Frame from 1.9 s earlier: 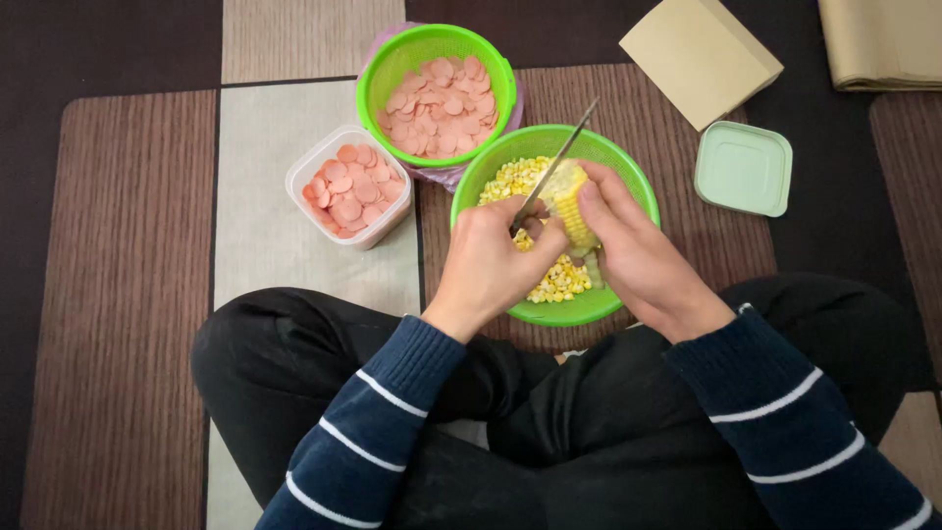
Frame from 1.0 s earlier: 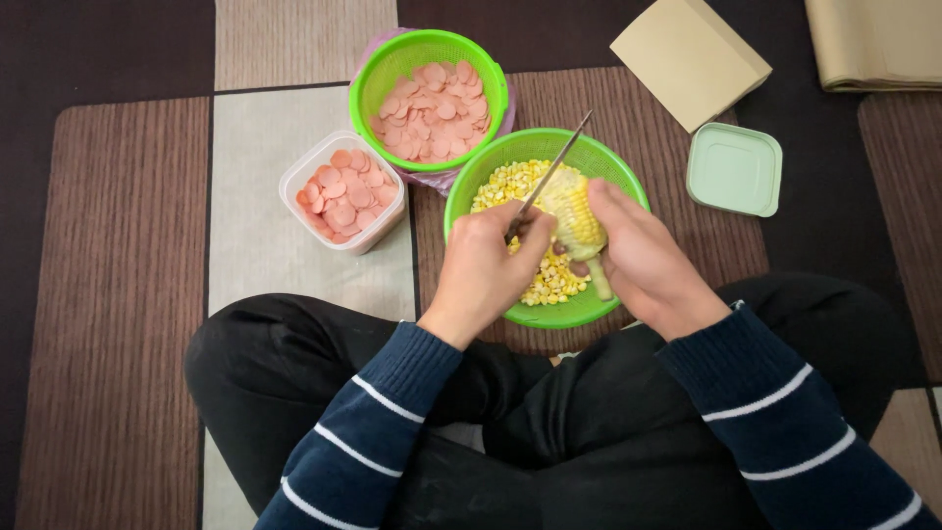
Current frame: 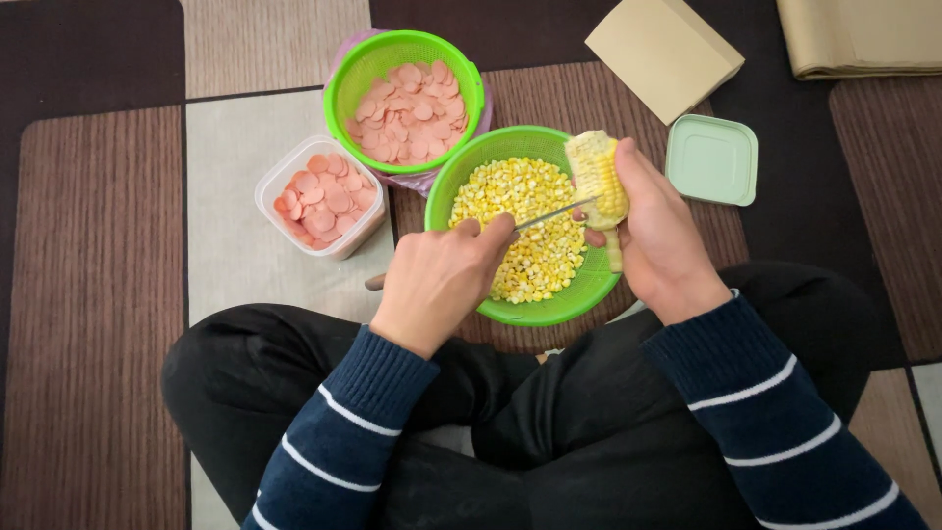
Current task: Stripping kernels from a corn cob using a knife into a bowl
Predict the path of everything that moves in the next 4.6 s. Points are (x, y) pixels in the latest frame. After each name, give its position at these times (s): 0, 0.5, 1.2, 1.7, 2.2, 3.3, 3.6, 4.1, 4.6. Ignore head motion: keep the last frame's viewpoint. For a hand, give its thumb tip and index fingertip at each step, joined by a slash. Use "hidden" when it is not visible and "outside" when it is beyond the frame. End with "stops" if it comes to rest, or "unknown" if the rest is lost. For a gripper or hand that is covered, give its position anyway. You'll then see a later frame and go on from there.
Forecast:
kitchen knife with wooden handle: (503, 233) (503, 238) (509, 237) (494, 229) (499, 211) (505, 213) (509, 211) (502, 235) (492, 240)
partly stripped corn cob with stalk: (598, 184) (598, 186) (594, 183) (598, 178) (540, 203) (548, 208) (570, 199) (598, 179) (585, 185)
left hand: (500, 240)/(501, 236) (490, 250)/(496, 257) (499, 246)/(498, 254) (497, 234)/(492, 237) (533, 228)/(525, 230) (526, 223)/(527, 224) (524, 225)/(528, 209) (507, 243)/(497, 237) (500, 243)/(484, 252)
right hand: (625, 140)/(587, 157) (625, 151)/(597, 144) (623, 156)/(582, 151) (632, 152)/(593, 143) (561, 174)/(534, 163) (573, 177)/(542, 183) (593, 165)/(558, 177) (615, 137)/(587, 153) (604, 155)/(580, 152)

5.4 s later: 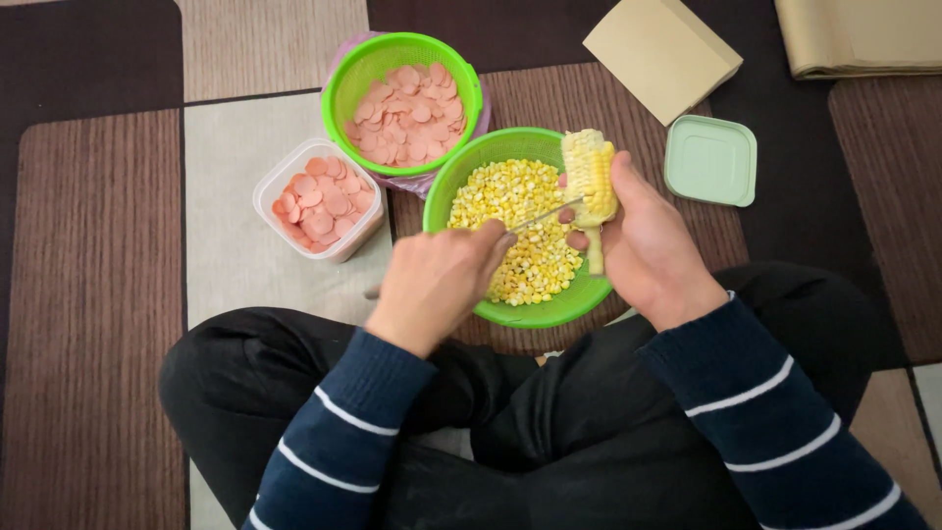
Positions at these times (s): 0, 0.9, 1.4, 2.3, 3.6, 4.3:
kitchen knife with wooden handle: (497, 237) (503, 224) (506, 220) (506, 243) (512, 246) (503, 232)
partly stripped corn cob with stalk: (590, 183) (527, 210) (545, 213) (605, 176) (599, 174) (533, 208)
left hand: (505, 239)/(493, 248) (514, 244)/(510, 244) (532, 231)/(524, 229) (513, 249)/(511, 241) (518, 246)/(508, 258) (527, 243)/(518, 236)
right hand: (617, 150)/(576, 154) (543, 190)/(524, 172) (566, 182)/(539, 178) (641, 141)/(592, 152) (638, 151)/(592, 145) (551, 188)/(531, 174)

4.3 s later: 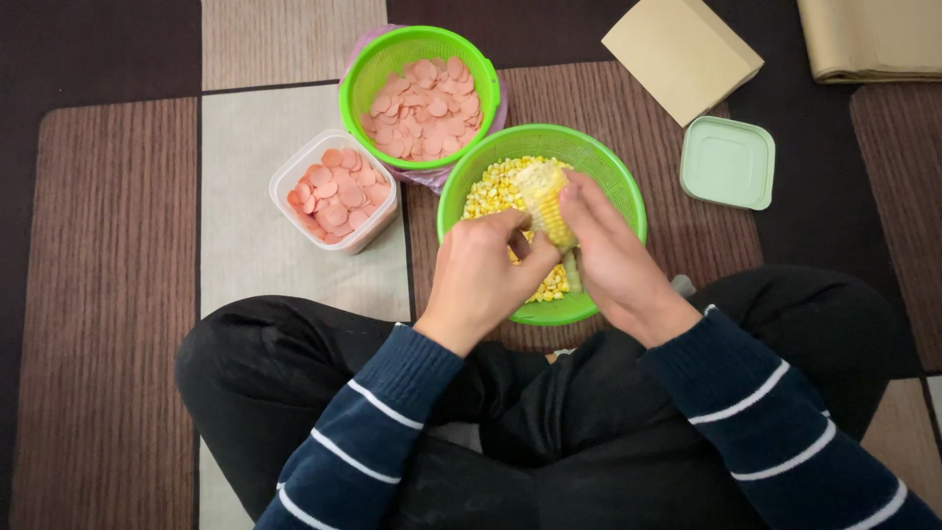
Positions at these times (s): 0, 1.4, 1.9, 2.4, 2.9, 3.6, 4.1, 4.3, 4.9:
kitchen knife with wooden handle: (518, 230) (522, 234) (515, 234) (529, 248) (540, 258) (547, 257) (512, 207) (504, 208) (501, 208)
partly stripped corn cob with stalk: (549, 206) (618, 168) (612, 170) (624, 167) (629, 167) (631, 166) (580, 181) (561, 188) (562, 190)
left hand: (542, 241)/(532, 234) (518, 243)/(515, 241) (511, 242)/(506, 246) (533, 253)/(525, 261) (552, 256)/(536, 269) (562, 250)/(551, 273) (545, 213)/(548, 204) (536, 216)/(535, 211) (530, 209)/(536, 212)
right hand: (568, 187)/(548, 172) (656, 142)/(605, 146) (648, 142)/(603, 138) (663, 154)/(618, 141) (665, 158)/(635, 143) (669, 163)/(650, 149) (608, 165)/(584, 152) (586, 168)/(564, 148) (587, 171)/(555, 151)

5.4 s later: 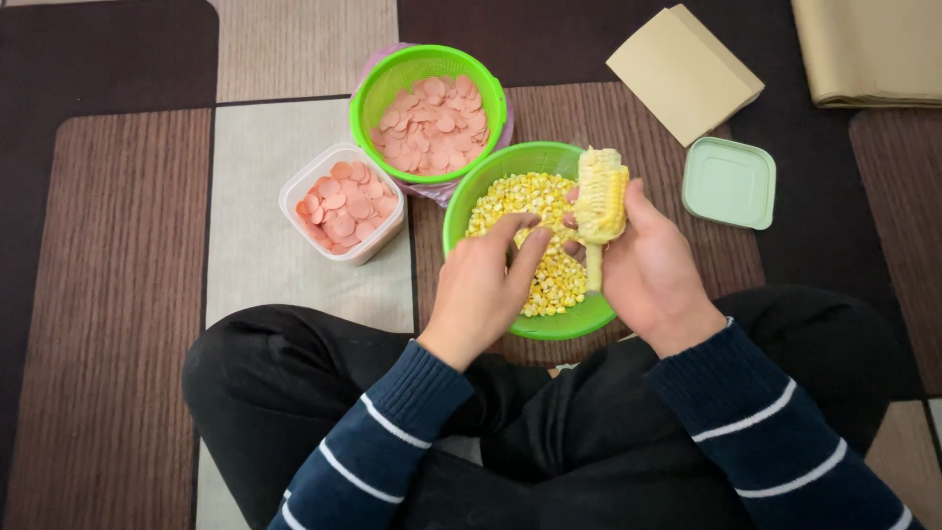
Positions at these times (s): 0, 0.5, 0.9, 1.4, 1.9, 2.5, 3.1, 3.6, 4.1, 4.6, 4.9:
kitchen knife with wooden handle: (511, 250) (548, 269) (543, 270) (540, 272) (543, 276) (548, 276) (536, 266) (523, 229) (538, 239) (530, 231) (525, 233)
partly stripped corn cob with stalk: (601, 200) (643, 180) (640, 181) (632, 182) (620, 186) (621, 193) (631, 190) (567, 209) (558, 214) stops
left hand: (541, 229)/(534, 222) (556, 279)/(541, 283) (545, 280)/(533, 285) (529, 287)/(533, 287) (539, 292)/(536, 295) (557, 280)/(541, 299) (543, 269)/(537, 281) (557, 244)/(543, 237) (537, 251)/(524, 260) (533, 242)/(537, 255) (530, 234)/(535, 249)
right hand: (634, 177)/(587, 175) (687, 159)/(636, 156) (680, 161)/(645, 154) (667, 163)/(639, 157) (653, 172)/(628, 160) (664, 179)/(608, 177) (669, 173)/(639, 160) (590, 193)/(567, 183) (573, 213)/(556, 189) (583, 195)/(555, 184) (587, 196)/(549, 189)

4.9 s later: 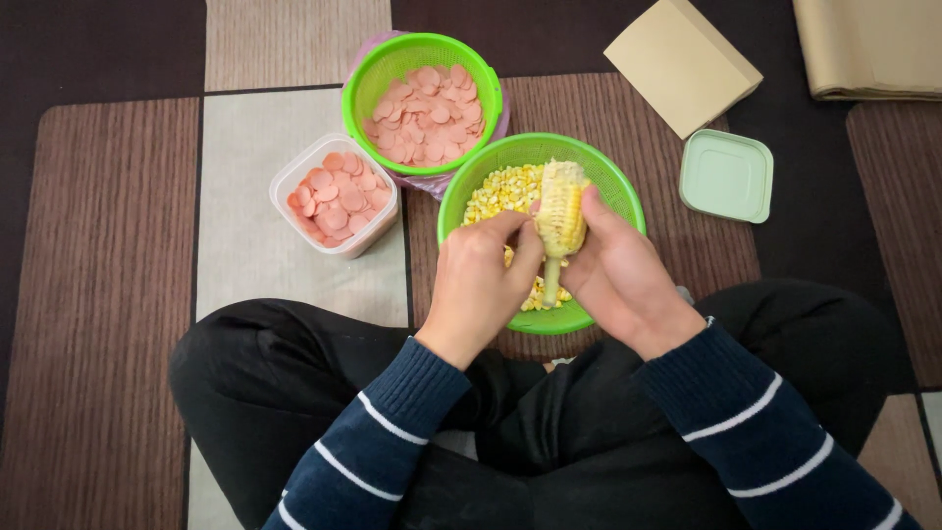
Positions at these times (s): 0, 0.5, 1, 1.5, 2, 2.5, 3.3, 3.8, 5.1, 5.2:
kitchen knife with wooden handle: (523, 227) (509, 226) (507, 239) (504, 242) (504, 242) (506, 246) (512, 247) (497, 242) (506, 219) (506, 219)
partly stripped corn cob with stalk: (561, 212) (589, 213) (600, 208) (601, 210) (601, 211) (594, 212) (587, 209) (588, 207) (547, 224) (551, 224)
left hand: (527, 227)/(532, 242) (522, 229)/(524, 225) (512, 246)/(502, 255) (509, 247)/(500, 256) (506, 248)/(500, 256) (496, 255)/(502, 261) (524, 247)/(510, 258) (511, 247)/(500, 247) (518, 231)/(517, 244) (520, 228)/(525, 246)
right hand: (585, 188)/(547, 181) (610, 165)/(571, 182) (624, 163)/(585, 175) (628, 159)/(586, 179) (628, 161)/(585, 178) (615, 169)/(582, 175) (616, 174)/(587, 173) (617, 171)/(595, 159) (568, 196)/(547, 182) (571, 193)/(551, 176)

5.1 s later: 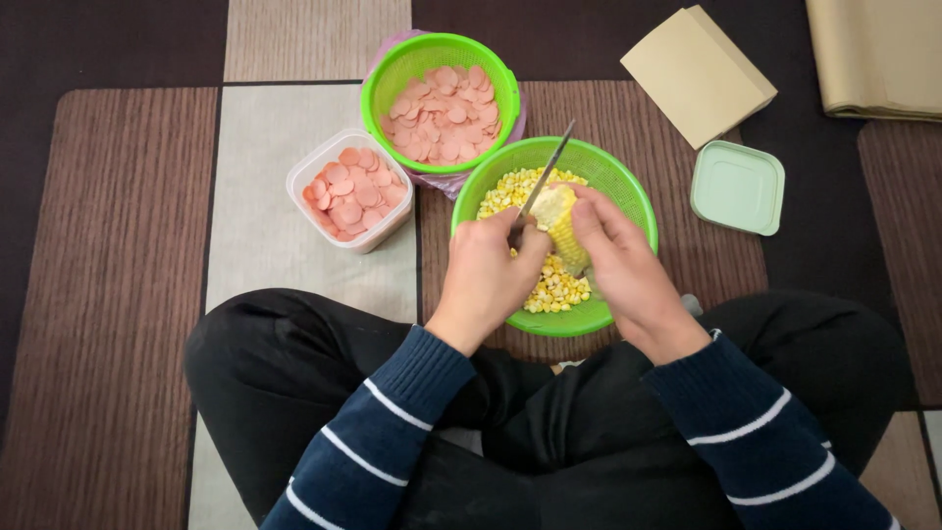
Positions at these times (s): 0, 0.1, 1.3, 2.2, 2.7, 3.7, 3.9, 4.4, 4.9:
kitchen knife with wooden handle: (521, 219) (522, 219) (513, 245) (525, 237) (524, 224) (530, 225) (532, 228) (527, 234) (520, 243)
partly stripped corn cob with stalk: (561, 227) (566, 226) (615, 211) (615, 206) (582, 221) (566, 231) (572, 231) (617, 213) (616, 215)
left hand: (533, 232)/(531, 244) (536, 229)/(539, 246) (519, 247)/(518, 254) (536, 244)/(531, 250) (556, 232)/(550, 226) (535, 237)/(534, 252) (547, 231)/(540, 251) (545, 236)/(541, 231) (533, 246)/(519, 253)
right hand: (584, 199)/(563, 185) (588, 196)/(567, 180) (641, 169)/(610, 172) (648, 175)/(616, 169) (608, 190)/(581, 180) (577, 199)/(559, 195) (584, 201)/(569, 199) (649, 171)/(611, 181) (647, 169)/(612, 187)

